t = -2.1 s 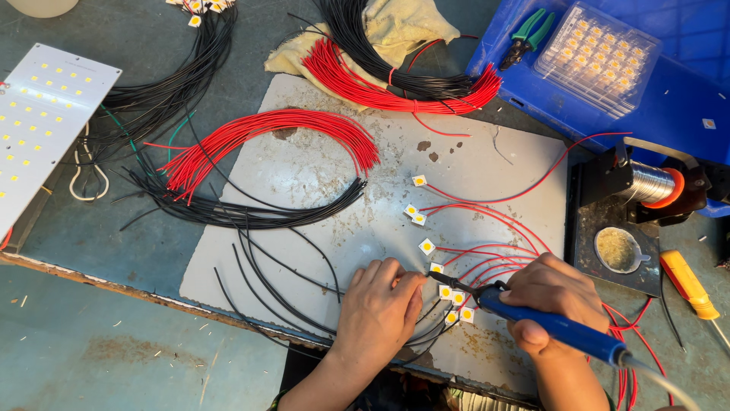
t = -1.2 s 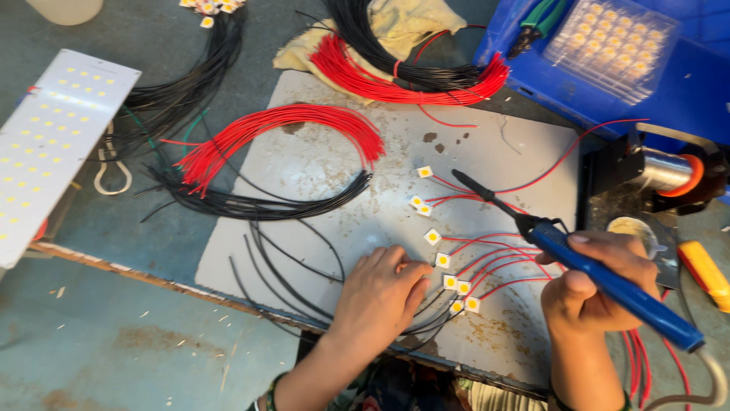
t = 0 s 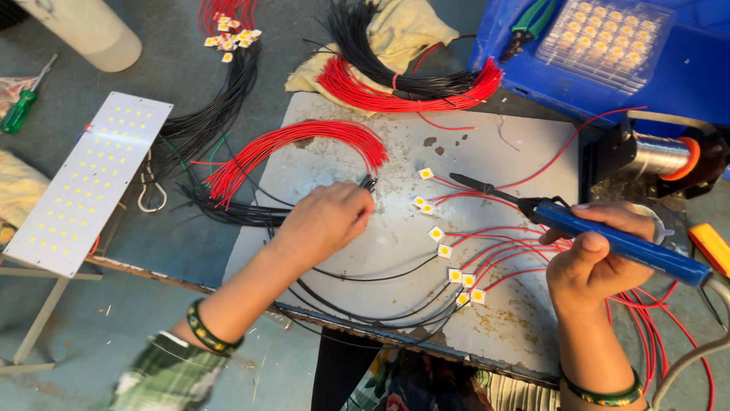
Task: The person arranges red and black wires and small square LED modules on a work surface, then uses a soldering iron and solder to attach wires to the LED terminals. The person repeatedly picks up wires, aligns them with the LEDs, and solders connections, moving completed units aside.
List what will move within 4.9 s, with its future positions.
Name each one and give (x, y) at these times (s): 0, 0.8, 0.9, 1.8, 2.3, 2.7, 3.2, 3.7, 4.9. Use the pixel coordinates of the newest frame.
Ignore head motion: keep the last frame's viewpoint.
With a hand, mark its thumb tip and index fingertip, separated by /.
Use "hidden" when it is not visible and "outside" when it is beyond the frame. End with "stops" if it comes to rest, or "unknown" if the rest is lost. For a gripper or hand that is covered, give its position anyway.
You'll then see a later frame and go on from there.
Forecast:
blue soldering iron: (576, 227) (558, 255) (570, 252) (515, 236) (510, 237) (508, 237) (485, 253) (535, 231) outside
left hand: (367, 219)/(363, 210) (418, 248)/(416, 241) (420, 245)/(416, 240) (422, 246)/(419, 243) (422, 245)/(419, 242) (423, 244)/(420, 242) (424, 247)/(423, 240) (424, 245)/(422, 241) (412, 245)/(410, 237)
right hand: (589, 242)/(593, 211) (585, 263)/(577, 241) (614, 261)/(604, 241) (522, 237)/(526, 223) (514, 236)/(522, 222) (512, 233)/(519, 225) (472, 252)/(491, 242) (561, 234)/(562, 218) outside

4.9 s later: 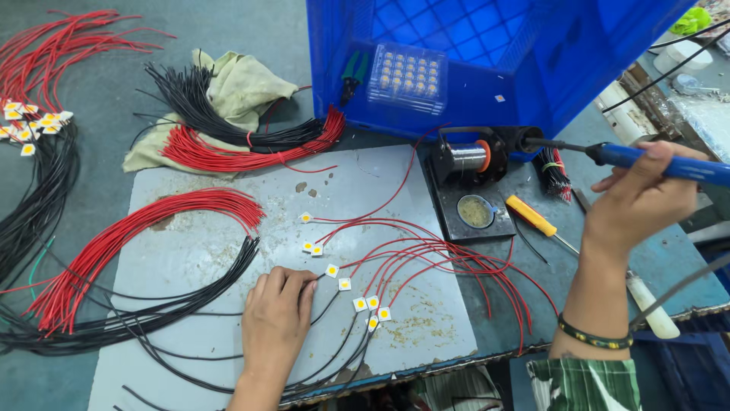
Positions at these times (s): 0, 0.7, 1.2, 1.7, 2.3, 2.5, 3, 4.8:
blue soldering iron: (639, 160) (537, 141) stops
bunch of LED modules with red and black leads: (366, 304) (366, 304) (366, 304) (362, 304) (368, 320) (366, 318) (342, 265) outside
single black wire: (217, 314) (218, 312) (212, 315) (222, 334) (222, 356) (220, 358) hidden hidden
left hand: (315, 286)/(310, 279) (317, 289)/(314, 280) (287, 324)/(276, 297) (318, 352)/(308, 323) (323, 407)/(313, 373) (313, 393)/(306, 377) (290, 274)/(290, 277) outside
right hand: (657, 155)/(641, 154) (439, 342)/(414, 343) (465, 404)/(434, 406) outside outside/(331, 393) (351, 403)/(326, 387) (368, 384)/(350, 381) unknown

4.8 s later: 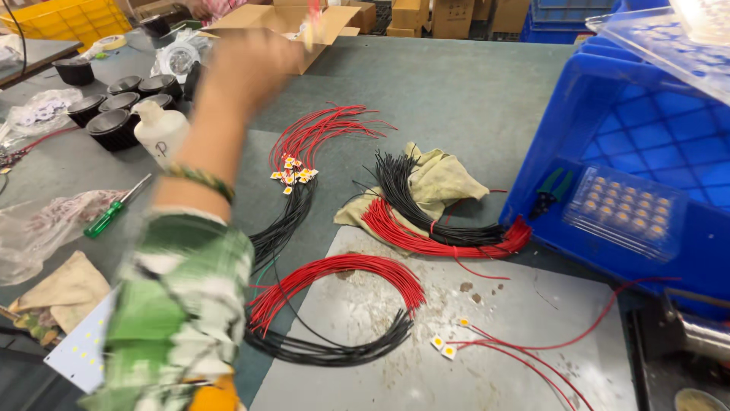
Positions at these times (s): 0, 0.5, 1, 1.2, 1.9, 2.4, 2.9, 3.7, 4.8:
bunch of LED modules with red and black leads: (308, 34) (291, 166) (296, 171) (298, 178) (298, 178) (298, 178) (298, 178) (298, 178) hidden
square LED module with red lead: (464, 323) (464, 323) (464, 323) (464, 323) (464, 323) (464, 323) (459, 377) stops
square LED module with red lead: (448, 352) (448, 352) (448, 352) (448, 352) (448, 352) (448, 352) outside outside outside
left hand: (294, 56)/(293, 53) (285, 160)/(283, 160) (293, 182)/(285, 180) (333, 250)/(330, 238) (474, 340)/(475, 321) (476, 375)/(482, 356) (434, 401)/(444, 386) (381, 333)/(371, 321) outside

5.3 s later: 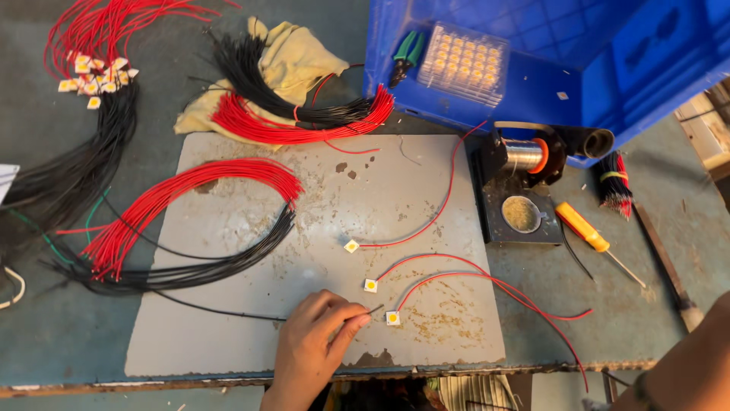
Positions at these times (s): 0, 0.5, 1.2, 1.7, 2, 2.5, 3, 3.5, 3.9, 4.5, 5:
blue soldering iron: (570, 206) (506, 299) (625, 313) (563, 247) (531, 240) (526, 243) (506, 258) (496, 262) (485, 267) (453, 275) (442, 280)
square LED module with red lead: (352, 245) (352, 245) (352, 245) (352, 245) (352, 246) (365, 270) (364, 264) stops
square LED module with red lead: (392, 319) (392, 319) (394, 317) (380, 291) stops
single black wire: (245, 315) (256, 350) (264, 343) (227, 314) (236, 294) (239, 301) (245, 328) (248, 327) stops
left hand: (365, 320)/(361, 312) (380, 348)/(375, 337) (401, 341)/(397, 332) (332, 270)/(330, 259) (344, 244)/(340, 241) (363, 270)/(353, 267) (364, 317)/(362, 300) (363, 299)/(364, 291) (367, 315)/(362, 303) (375, 316)/(368, 306) (375, 316)/(370, 308)
right hand: (726, 241)/(720, 243) (524, 317)/(515, 288) (617, 284)/(637, 295) (601, 239)/(589, 237) (562, 246)/(545, 225) (551, 250)/(537, 233) (544, 264)/(524, 251) (530, 267)/(518, 254) (516, 277)/(502, 259) (473, 288)/(462, 273) (455, 292)/(450, 278)

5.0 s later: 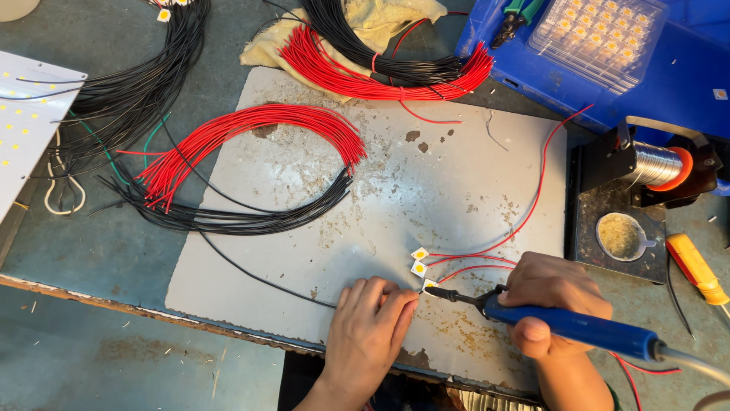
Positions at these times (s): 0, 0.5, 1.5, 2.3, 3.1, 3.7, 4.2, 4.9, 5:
blue soldering iron: (534, 316) (528, 317) (550, 335) (527, 330) (528, 351) (624, 276) (663, 221) (632, 242) (619, 244)
single black wire: hidden hidden hidden hidden hidden hidden (230, 215) (249, 229) (269, 244)
left hand: (415, 306)/(411, 297) (415, 306)/(411, 297) (415, 302)/(411, 296) (417, 303)/(413, 295) (417, 301)/(411, 296) (419, 303)/(413, 295) (335, 192)/(323, 183) (351, 224)/(350, 213) (372, 252)/(366, 243)
right hand: (528, 319)/(517, 294) (522, 319)/(512, 295) (562, 342)/(544, 308) (514, 321)/(509, 303) (512, 360)/(511, 324) (679, 301)/(641, 260) (718, 253)/(665, 220) (699, 249)/(626, 235) (685, 250)/(612, 238)

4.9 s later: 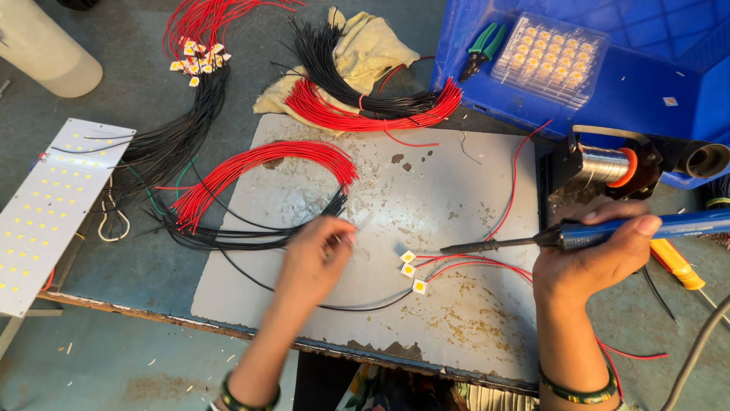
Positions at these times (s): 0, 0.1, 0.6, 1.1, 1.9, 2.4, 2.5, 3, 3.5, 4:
blue soldering iron: (599, 233) (586, 235) (538, 260) (520, 273) (510, 275) (506, 276) (506, 276) (505, 279) (507, 279) (497, 283)
single black wire: (262, 247) (279, 260) (294, 279) (300, 282) stops
left hand: (351, 238)/(349, 229) (370, 262)/(365, 255) (389, 288)/(388, 277) (396, 288)/(395, 276) stops
right hand: (653, 232)/(595, 229) (638, 233)/(582, 232) (564, 257)/(539, 246) (531, 276)/(522, 258) (515, 280)/(508, 262) (512, 281)/(507, 263) (510, 281)/(506, 263) (509, 287)/(506, 265) (513, 288)/(507, 265) (502, 293)/(505, 269)

